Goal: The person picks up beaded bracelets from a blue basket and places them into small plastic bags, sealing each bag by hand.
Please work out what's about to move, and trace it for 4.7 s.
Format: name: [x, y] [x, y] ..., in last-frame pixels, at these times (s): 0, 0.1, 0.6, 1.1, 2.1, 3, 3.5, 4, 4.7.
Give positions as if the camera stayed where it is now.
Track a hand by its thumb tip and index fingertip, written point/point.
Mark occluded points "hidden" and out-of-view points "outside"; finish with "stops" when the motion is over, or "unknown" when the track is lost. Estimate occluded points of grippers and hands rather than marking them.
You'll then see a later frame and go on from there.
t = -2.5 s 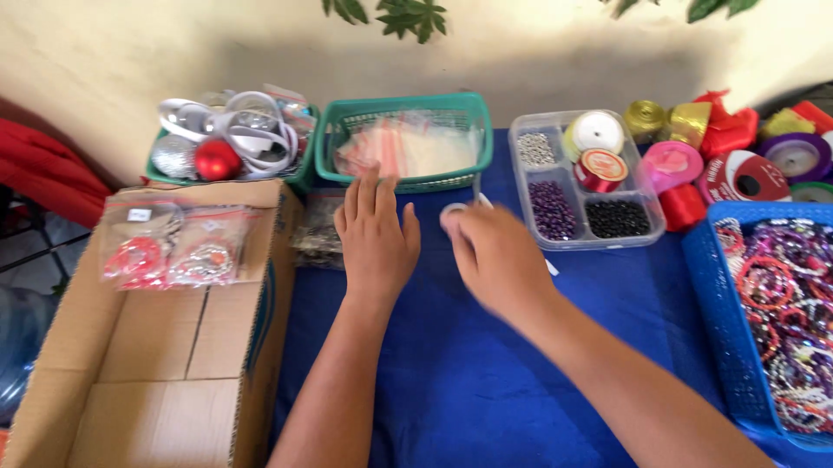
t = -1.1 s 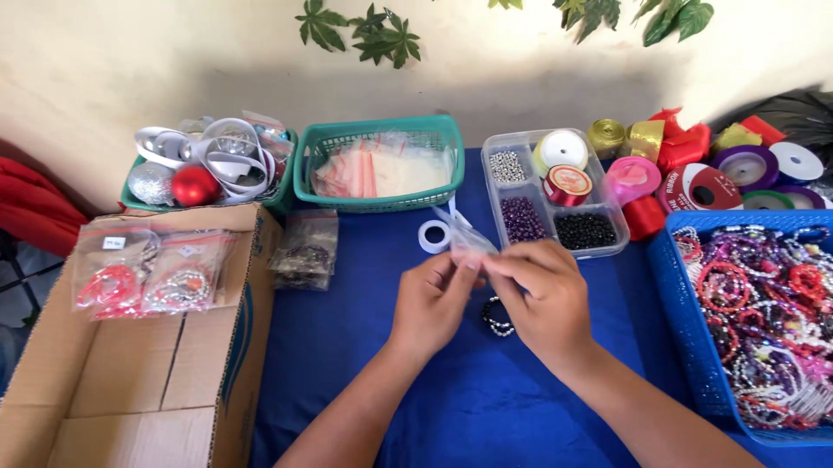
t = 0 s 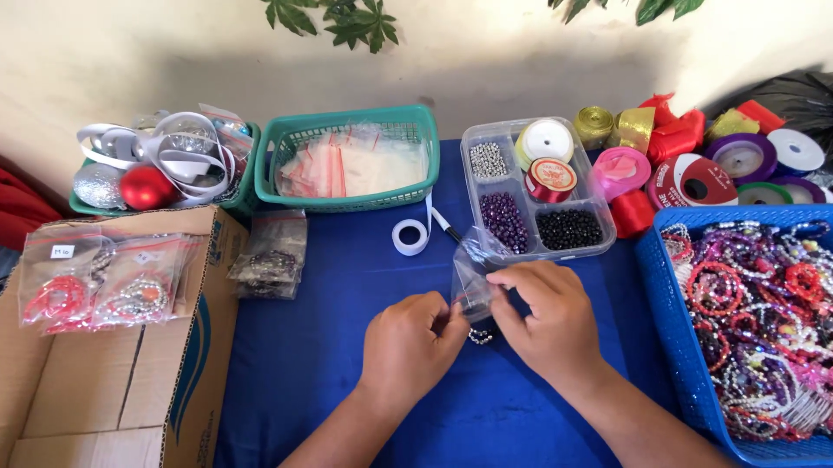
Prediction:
small clear zip bag: [476, 273] [469, 259] [447, 318] [423, 325] [449, 323] [462, 312] [472, 297] [477, 305] [472, 318]
black and silver beaded bracelet: [480, 331] [480, 331] [480, 331] [480, 331] [455, 326] [461, 332] [472, 327] [474, 329] [478, 346]
left hand: [462, 310]/[440, 325] [474, 317]/[442, 324] [476, 358]/[464, 257] [440, 378]/[435, 276] [461, 362]/[451, 286] [460, 303]/[455, 292] [461, 315]/[466, 311] [446, 298]/[448, 282] [454, 327]/[465, 319]
right hand: [490, 291]/[491, 278] [492, 291]/[490, 275] [467, 325]/[457, 316] [481, 353]/[475, 276] [489, 323]/[478, 290] [484, 301]/[473, 296] [479, 306]/[476, 306] [487, 300]/[511, 249] [495, 331]/[485, 328]

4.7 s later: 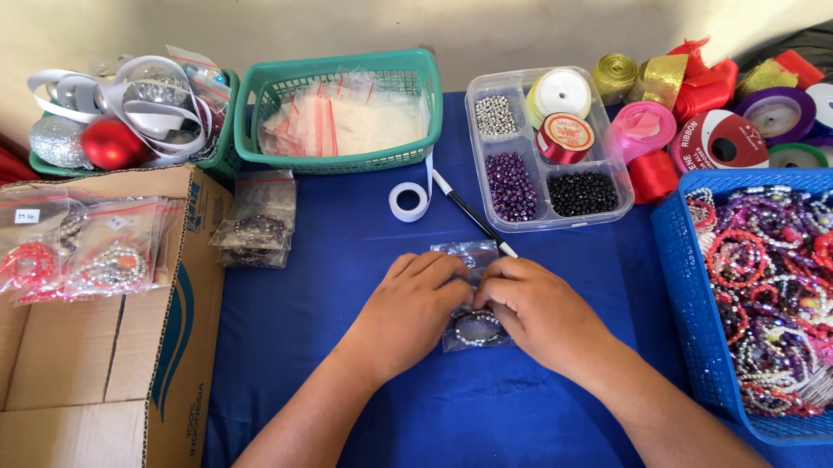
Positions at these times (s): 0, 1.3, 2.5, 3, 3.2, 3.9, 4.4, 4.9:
small clear zip bag: [471, 296] [469, 301] [469, 298] [467, 299] [467, 299] [452, 291] [364, 272] [344, 229]
black and silver beaded bracelet: [478, 328] [468, 339] [468, 337] [466, 335] [465, 335] [453, 326] hidden hidden
left hand: [452, 305]/[463, 297] [459, 326]/[453, 269] [451, 319]/[455, 260] [449, 321]/[452, 259] [448, 322]/[452, 258] [446, 297]/[416, 288] [406, 294]/[357, 283] [366, 276]/[351, 228]
right hand: [495, 310]/[484, 306] [476, 330]/[469, 260] [488, 330]/[486, 256] [504, 321]/[499, 260] [500, 312]/[499, 261] [466, 302]/[488, 259] [460, 308]/[483, 247] [457, 309]/[480, 255]

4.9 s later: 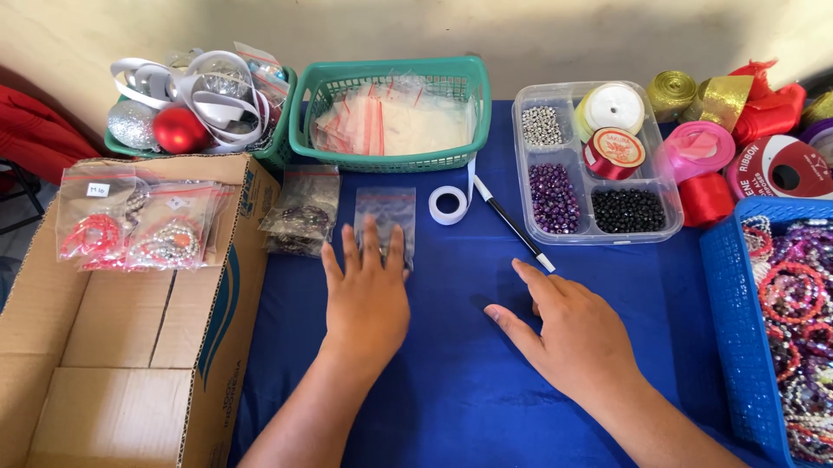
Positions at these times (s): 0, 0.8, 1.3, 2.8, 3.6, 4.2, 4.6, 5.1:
small clear zip bag: [384, 226] [367, 215] stops
silver beaded bracelet: hidden hidden hidden outside outside outside [828, 312] [534, 289]
left hand: [403, 274]/[393, 225] [433, 274]/[387, 230] [513, 314]/[500, 254] outside outside outside [691, 265]/[688, 269] [467, 235]/[471, 248]
right hand: [493, 315]/[520, 264] [494, 318]/[520, 267] [533, 304]/[554, 260] outside outside outside outside [618, 320]/[626, 284]

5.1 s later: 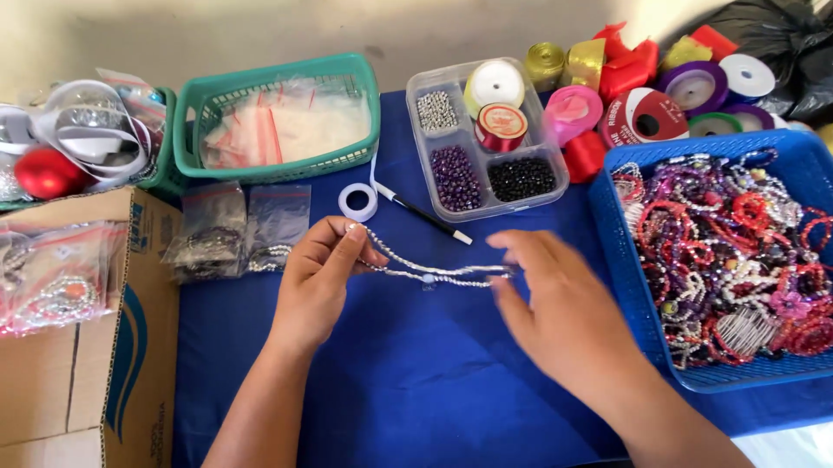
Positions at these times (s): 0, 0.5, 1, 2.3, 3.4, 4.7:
silver beaded bracelet: [427, 269] [423, 264] [423, 262] [440, 283] [425, 288] [422, 289]
left hand: [356, 231]/[364, 243] [390, 258]/[394, 258] [394, 257]/[396, 258] [414, 274]/[434, 277] [424, 283]/[432, 290] [412, 288]/[401, 265]
right hand: [501, 280]/[501, 246] [558, 278]/[563, 264] [553, 257]/[564, 223] [437, 278]/[434, 260] [442, 276]/[439, 250] [434, 281]/[437, 255]

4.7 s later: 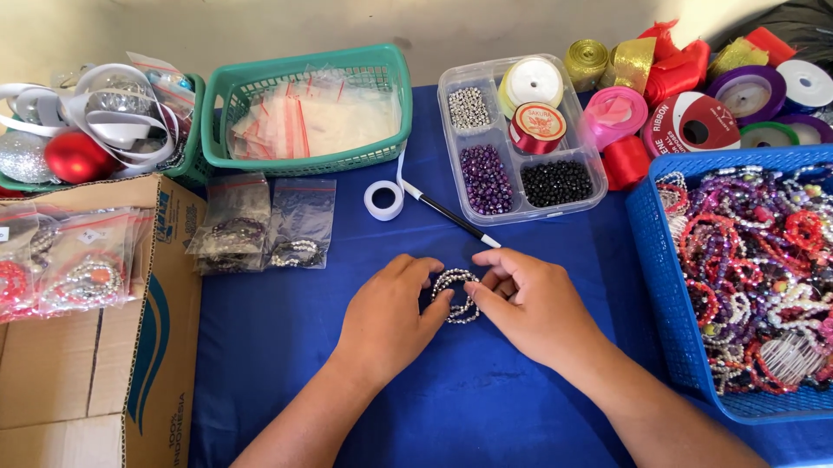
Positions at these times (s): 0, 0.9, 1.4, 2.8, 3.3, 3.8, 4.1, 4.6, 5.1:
small clear zip bag: hidden hidden hidden [331, 109] [412, 211] [443, 231] [445, 243] [453, 311] [448, 297]
left hand: [448, 296]/[437, 270] [442, 275]/[428, 267] [364, 213]/[350, 197] [328, 215]/[303, 180] [435, 258]/[434, 251] [449, 269]/[452, 257] [443, 286]/[428, 292] [474, 361]/[464, 240] [473, 348]/[455, 239]
right hand: [471, 290]/[474, 262] [452, 321]/[459, 301] [383, 244]/[381, 227] [331, 111]/[337, 119] [446, 252]/[443, 240] [461, 283]/[461, 269] [474, 264]/[477, 250] [464, 307]/[453, 295] [467, 303]/[455, 293]

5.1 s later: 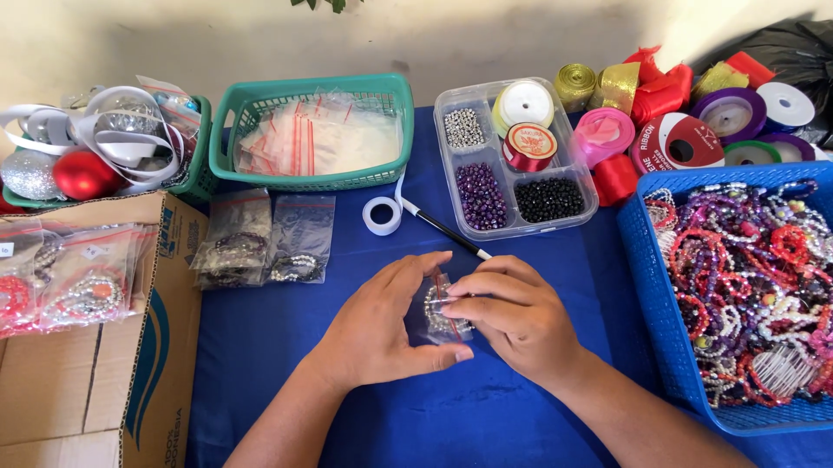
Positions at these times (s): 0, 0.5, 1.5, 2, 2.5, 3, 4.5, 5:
small clear zip bag: [440, 309] [434, 313] [397, 301] [404, 308] [413, 313] [417, 311] [438, 323] [445, 320]
left hand: [464, 360]/[446, 253] [457, 362]/[448, 246] [407, 331]/[410, 275] [416, 345]/[421, 274] [423, 350]/[432, 277] [419, 347]/[433, 275] [443, 299]/[450, 284] [444, 286]/[450, 277]
right hand: [459, 316]/[446, 305] [451, 330]/[442, 312] [456, 350]/[459, 274] [465, 342]/[458, 287] [461, 357]/[446, 286] [445, 328]/[444, 270] [470, 293]/[455, 253] [471, 291]/[460, 277]

